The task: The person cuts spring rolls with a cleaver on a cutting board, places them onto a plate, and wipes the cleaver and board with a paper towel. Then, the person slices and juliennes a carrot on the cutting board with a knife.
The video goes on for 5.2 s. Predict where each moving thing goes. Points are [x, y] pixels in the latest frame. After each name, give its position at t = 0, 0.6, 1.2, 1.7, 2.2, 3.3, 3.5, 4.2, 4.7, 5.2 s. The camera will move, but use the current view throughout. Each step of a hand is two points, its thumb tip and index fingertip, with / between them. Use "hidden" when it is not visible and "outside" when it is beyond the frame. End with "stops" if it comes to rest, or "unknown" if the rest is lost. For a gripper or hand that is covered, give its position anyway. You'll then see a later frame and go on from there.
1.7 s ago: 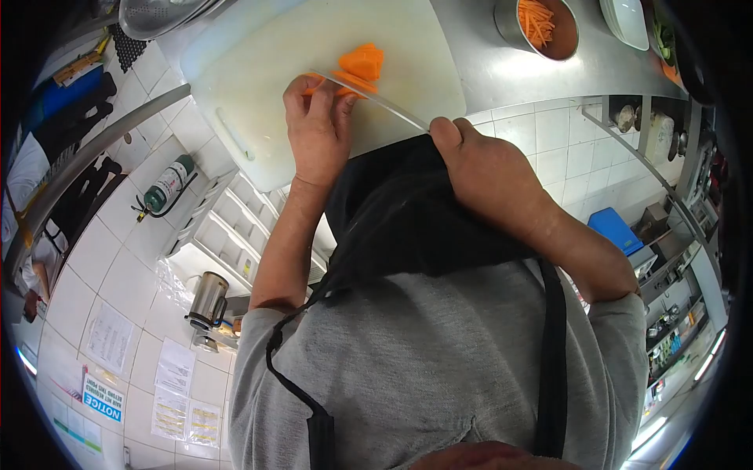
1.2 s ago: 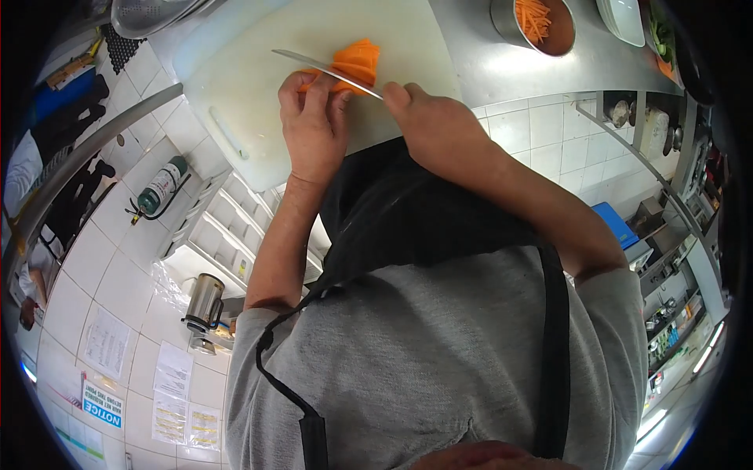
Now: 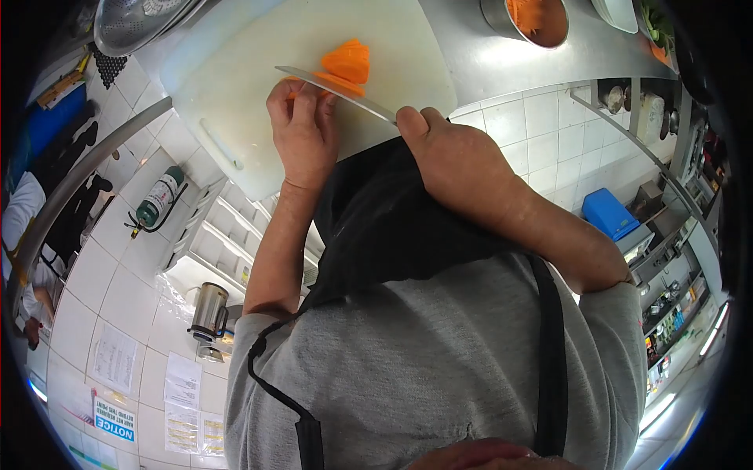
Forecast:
steel cleaver: [339, 92] [335, 87] [322, 79] [334, 88] [327, 88] [315, 83] [318, 88] [322, 87] [320, 86] [330, 87]
carrot end piece: [308, 87] [312, 88] [305, 86] [297, 89] [297, 89] [292, 88] [294, 90] hidden hidden [284, 93]
left hand: [328, 97]/[318, 83] [330, 98]/[318, 85] [329, 97]/[317, 84] [319, 99]/[307, 86] [317, 98]/[308, 86] [311, 98]/[303, 87] [310, 99]/[303, 88] [307, 101]/[299, 87] [300, 105]/[297, 88] [300, 103]/[295, 87]
right hand: [425, 144]/[418, 126] [419, 140]/[416, 123] [404, 123]/[396, 107] [424, 144]/[415, 126] [408, 137]/[404, 122] [404, 133]/[397, 118] [403, 136]/[395, 119] [392, 143]/[388, 114] [395, 139]/[387, 107] [413, 137]/[401, 116]

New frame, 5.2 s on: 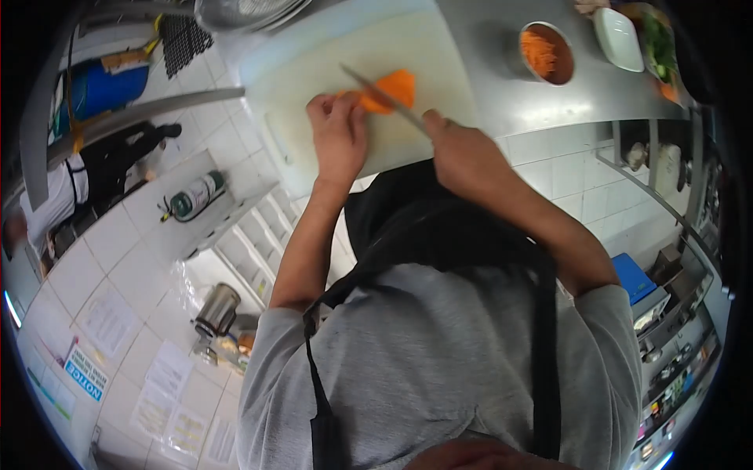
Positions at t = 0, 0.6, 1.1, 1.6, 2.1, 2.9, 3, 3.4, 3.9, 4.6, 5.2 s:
steel cleaver: [384, 98] [380, 107] [374, 103] [368, 95] [372, 102] [367, 94] [367, 93] [367, 99] [368, 98] [369, 101] [360, 95]
right hand: [443, 146]/[435, 128] [439, 159]/[441, 146] [437, 155]/[432, 139] [426, 144]/[420, 127] [437, 153]/[434, 140] [426, 135]/[419, 120] [428, 135]/[422, 121] [433, 144]/[426, 128] [429, 139]/[423, 125] [432, 145]/[424, 130] [421, 138]/[414, 124]

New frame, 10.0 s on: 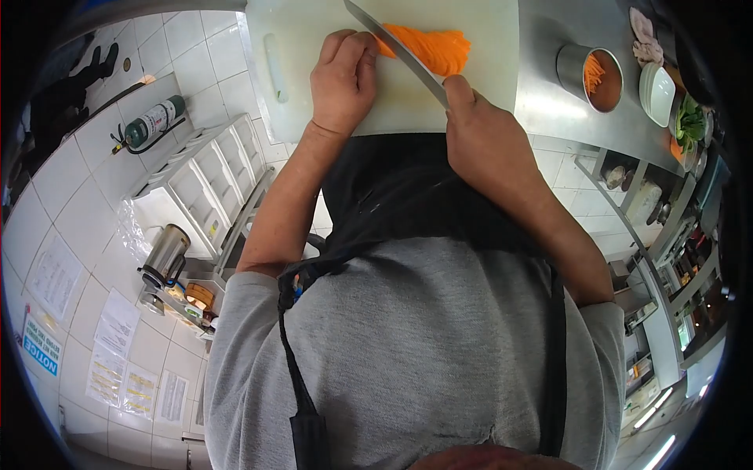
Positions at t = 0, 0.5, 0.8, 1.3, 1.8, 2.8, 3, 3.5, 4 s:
steel cleaver: [400, 52] [396, 52] [399, 52] [404, 54] [398, 53] [434, 11] outside outside outside
carrot end piece: hidden hidden hidden hidden hidden [381, 48] [284, 41] hidden hidden
left hand: [369, 49]/[371, 42] [368, 49]/[372, 43] [366, 48]/[371, 42] [366, 48]/[370, 42] [365, 49]/[370, 43] [381, 59]/[379, 44] [290, 45]/[274, 39] [201, 64]/[191, 63] [597, 148]/[595, 115]
right hand: [460, 118]/[457, 98] [448, 111]/[448, 95] [458, 115]/[455, 97] [460, 122]/[458, 103] [455, 119]/[452, 97] [490, 96]/[494, 71] [513, 49]/[509, 27] [545, 94]/[549, 66] [590, 231]/[591, 221]

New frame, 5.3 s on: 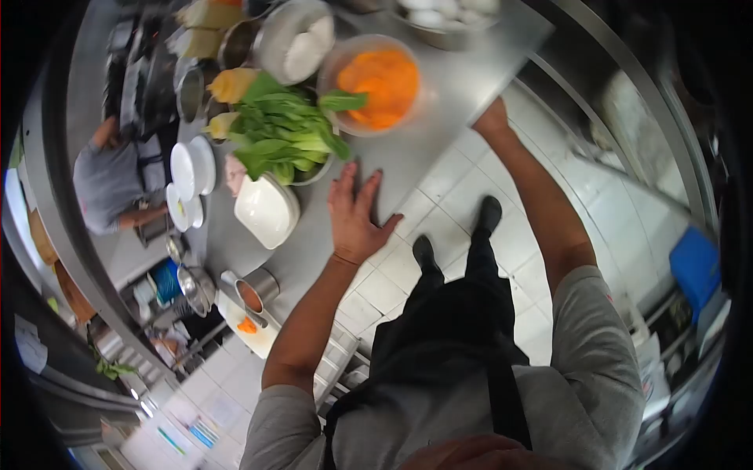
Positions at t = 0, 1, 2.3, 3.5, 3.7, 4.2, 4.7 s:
round white dish: hidden hidden [475, 234] [205, 238] stops
left hand: [396, 218]/[378, 173] [392, 215]/[378, 175] [387, 226]/[365, 185] [313, 373]/[319, 370] [325, 364]/[331, 361] [319, 362]/[324, 360] [326, 353]/[330, 350]
right hand: [459, 100]/[461, 86] [493, 113]/[496, 106] [506, 229]/[503, 204] [215, 238]/[222, 212] [222, 226]/[233, 213] [212, 231]/[230, 231] [212, 232]/[227, 236]

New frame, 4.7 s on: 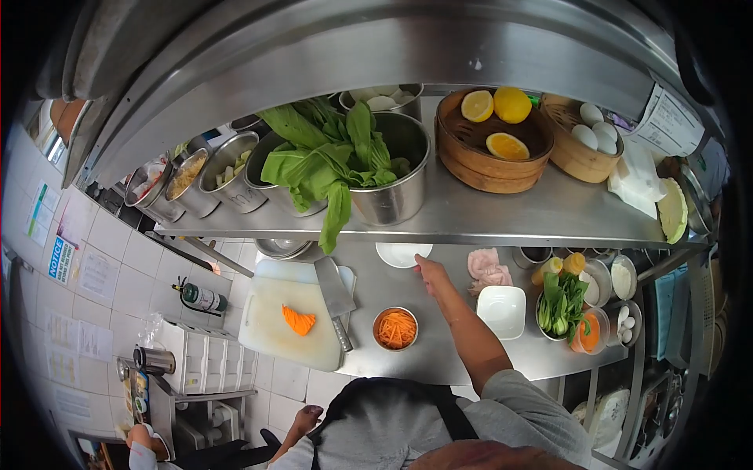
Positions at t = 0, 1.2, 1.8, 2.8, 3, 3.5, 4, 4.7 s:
steel cleaver: [334, 288] [334, 288] [334, 288] [334, 288] [334, 288] [334, 289] [336, 292] [333, 348]
left hand: [323, 409]/[323, 409] [286, 332]/[278, 300] [300, 339]/[285, 303] [289, 313]/[285, 294] [296, 321]/[286, 298] [298, 335]/[280, 308] [307, 339]/[294, 306] [314, 329]/[309, 305]
right hand: [415, 253]/[416, 270] [332, 361]/[338, 357] [339, 350]/[359, 333] [353, 308]/[386, 289] [331, 354]/[345, 332] [325, 341]/[333, 317] [332, 334]/[340, 324] [335, 376]/[335, 370]

